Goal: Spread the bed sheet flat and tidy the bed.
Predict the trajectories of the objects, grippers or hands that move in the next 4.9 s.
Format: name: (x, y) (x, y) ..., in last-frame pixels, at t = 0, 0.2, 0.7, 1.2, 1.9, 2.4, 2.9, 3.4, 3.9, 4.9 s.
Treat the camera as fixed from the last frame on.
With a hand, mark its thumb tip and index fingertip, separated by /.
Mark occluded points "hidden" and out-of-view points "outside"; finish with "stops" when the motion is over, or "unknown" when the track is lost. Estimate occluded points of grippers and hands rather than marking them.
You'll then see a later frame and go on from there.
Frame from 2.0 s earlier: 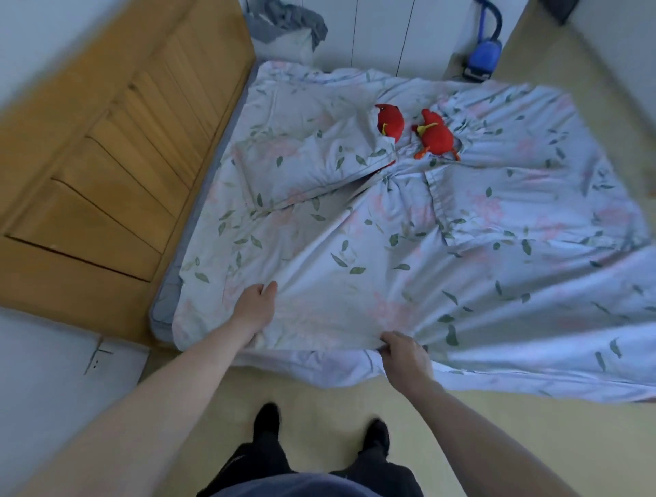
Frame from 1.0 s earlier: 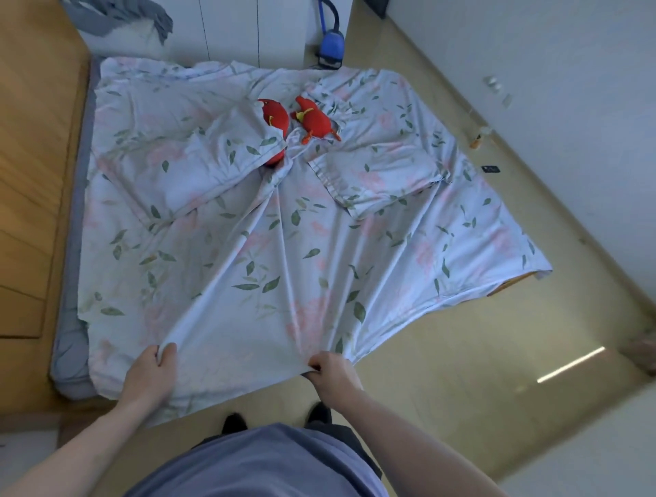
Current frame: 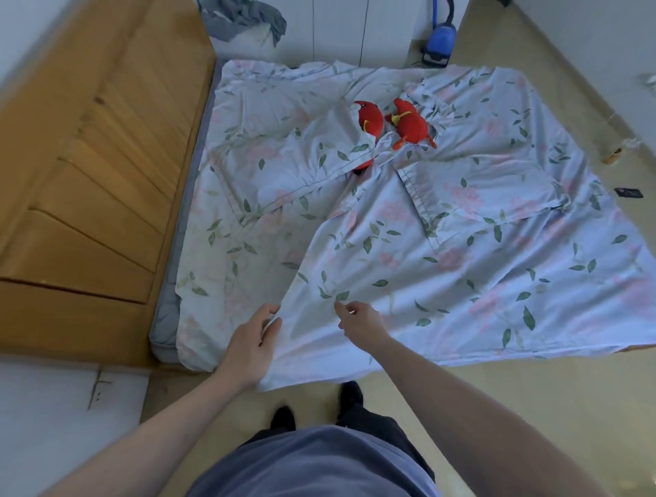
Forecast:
floral bed sheet: (379, 220) (390, 207) (368, 195) (297, 199) (247, 248) (234, 267) (244, 258) (230, 265) (234, 259) (267, 283)
left hand: (279, 317)/(287, 315) (298, 320)/(304, 319) (232, 332)/(236, 341) (164, 334)/(161, 348) (160, 364)/(160, 376) (139, 393)/(140, 409) (181, 358)/(173, 353) (161, 325)/(156, 339) (181, 365)/(172, 367) (229, 384)/(228, 383)
right hand: (335, 300)/(339, 321) (317, 266)/(330, 293) (257, 243)/(273, 254) (204, 259)/(219, 270) (187, 298)/(196, 307) (165, 328)/(174, 333) (221, 291)/(214, 281) (172, 258)/(176, 260) (216, 309)/(207, 306) (298, 354)/(302, 358)

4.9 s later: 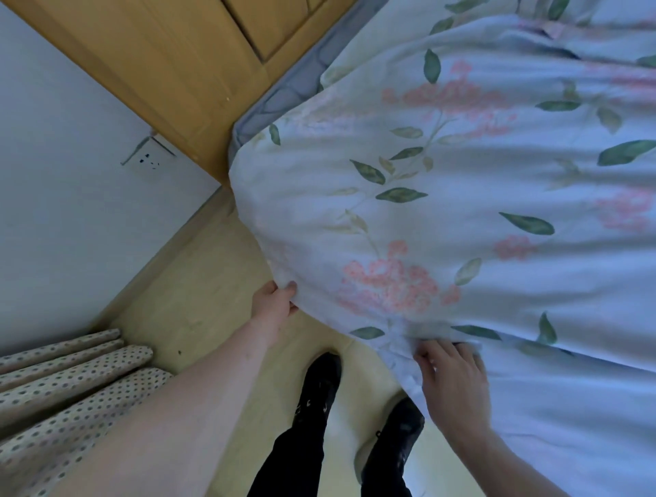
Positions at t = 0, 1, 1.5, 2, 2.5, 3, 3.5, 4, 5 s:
floral bed sheet: (482, 195) (603, 278) outside outside outside outside (554, 190) (520, 170) (506, 200)
left hand: (293, 285)/(293, 284) (408, 374)/(413, 357) (484, 410)/(492, 400) (480, 419)/(493, 426) (470, 399)/(479, 392) (324, 249)/(307, 225) (269, 168)/(252, 149) (243, 154)/(235, 170) (200, 159)/(196, 185)
right hand: (423, 355)/(423, 365) (542, 468)/(549, 484) outside outside outside (524, 387)/(532, 367) (409, 290)/(431, 260) (388, 269)/(405, 247) (385, 299)/(387, 305)

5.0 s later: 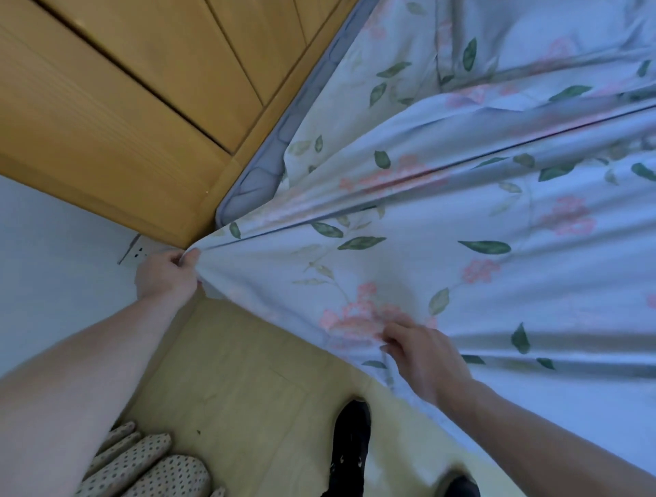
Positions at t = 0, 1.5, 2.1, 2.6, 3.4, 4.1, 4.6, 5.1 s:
floral bed sheet: (472, 225) (545, 272) (599, 294) (625, 301) outside outside outside outside
left hand: (191, 247)/(191, 271) (502, 438)/(481, 420) (512, 455)/(515, 438) outside/(594, 486) outside outside outside outside
right hand: (386, 341)/(390, 347) (608, 473)/outside outside outside outside outside outside outside

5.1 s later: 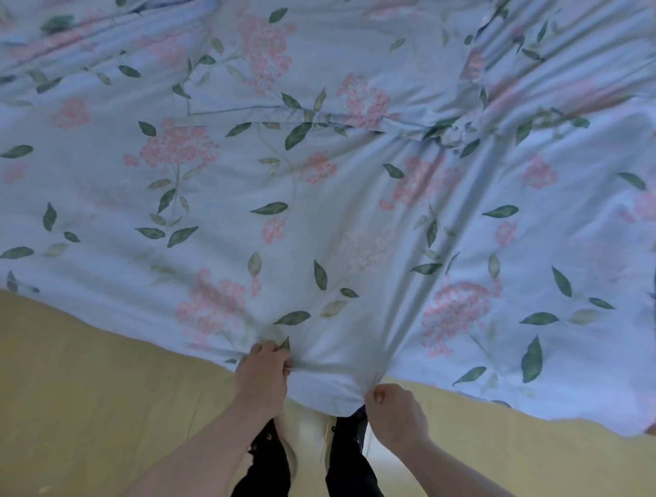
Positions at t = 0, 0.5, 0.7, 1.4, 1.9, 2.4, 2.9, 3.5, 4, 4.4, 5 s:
floral bed sheet: (328, 205) (339, 221) (342, 224) (400, 236) (441, 237) (460, 244) (490, 247) (495, 248) (513, 256) (468, 241) (127, 51)
left hand: (285, 362)/(290, 361) (288, 376)/(290, 373) (313, 387)/(317, 387) (421, 405)/(424, 368) (469, 395)/(465, 385) (513, 398)/(519, 386) (531, 413)/(536, 398) (535, 423)/(538, 392) (537, 405)/(539, 382) (517, 397)/(521, 368) (483, 429)/(468, 400)
right hand: (375, 397)/(378, 416) (417, 371)/(415, 398) (421, 362)/(414, 378) (513, 437)/(521, 463) (574, 397)/(569, 416) (591, 402)/(583, 411) outside outside outside outside (607, 436)/(594, 421)

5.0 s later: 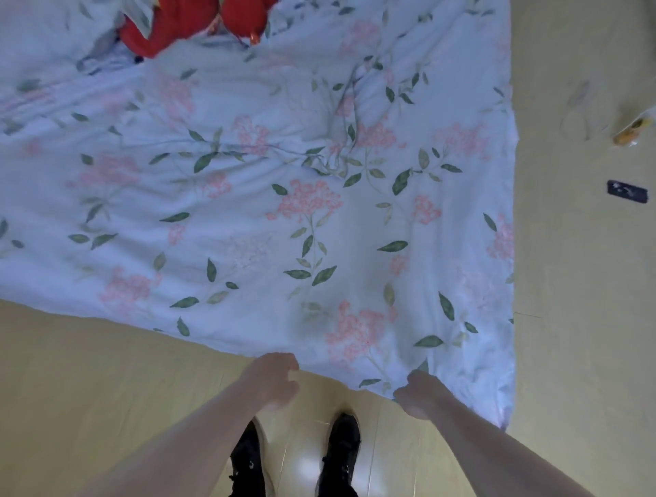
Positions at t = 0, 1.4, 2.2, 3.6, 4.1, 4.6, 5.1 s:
floral bed sheet: (277, 205) (277, 205) (277, 205) (277, 205) (277, 205) outside outside
left hand: (289, 381)/(294, 363) outside outside outside outside outside outside
right hand: (399, 391)/(404, 384) outside outside outside outside outside outside

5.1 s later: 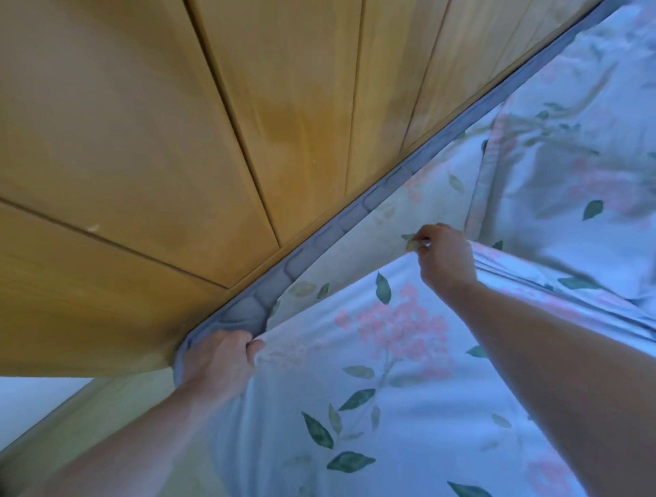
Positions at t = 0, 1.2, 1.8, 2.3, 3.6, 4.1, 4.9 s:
floral bed sheet: (451, 333) (514, 334) (500, 329) (497, 342) (509, 343) (519, 340) (493, 320)
left hand: (258, 334)/(241, 358) (381, 345)/(395, 284) (385, 347)/(397, 284) (258, 386)/(243, 362) (376, 405)/(372, 330) (386, 390)/(376, 316) (363, 334)/(370, 301)
right hand: (421, 255)/(411, 253) (443, 321)/(469, 263) (429, 340)/(448, 278) (396, 401)/(425, 345) (443, 460)/(461, 407) (529, 326)/(557, 292) (550, 248)/(546, 263)

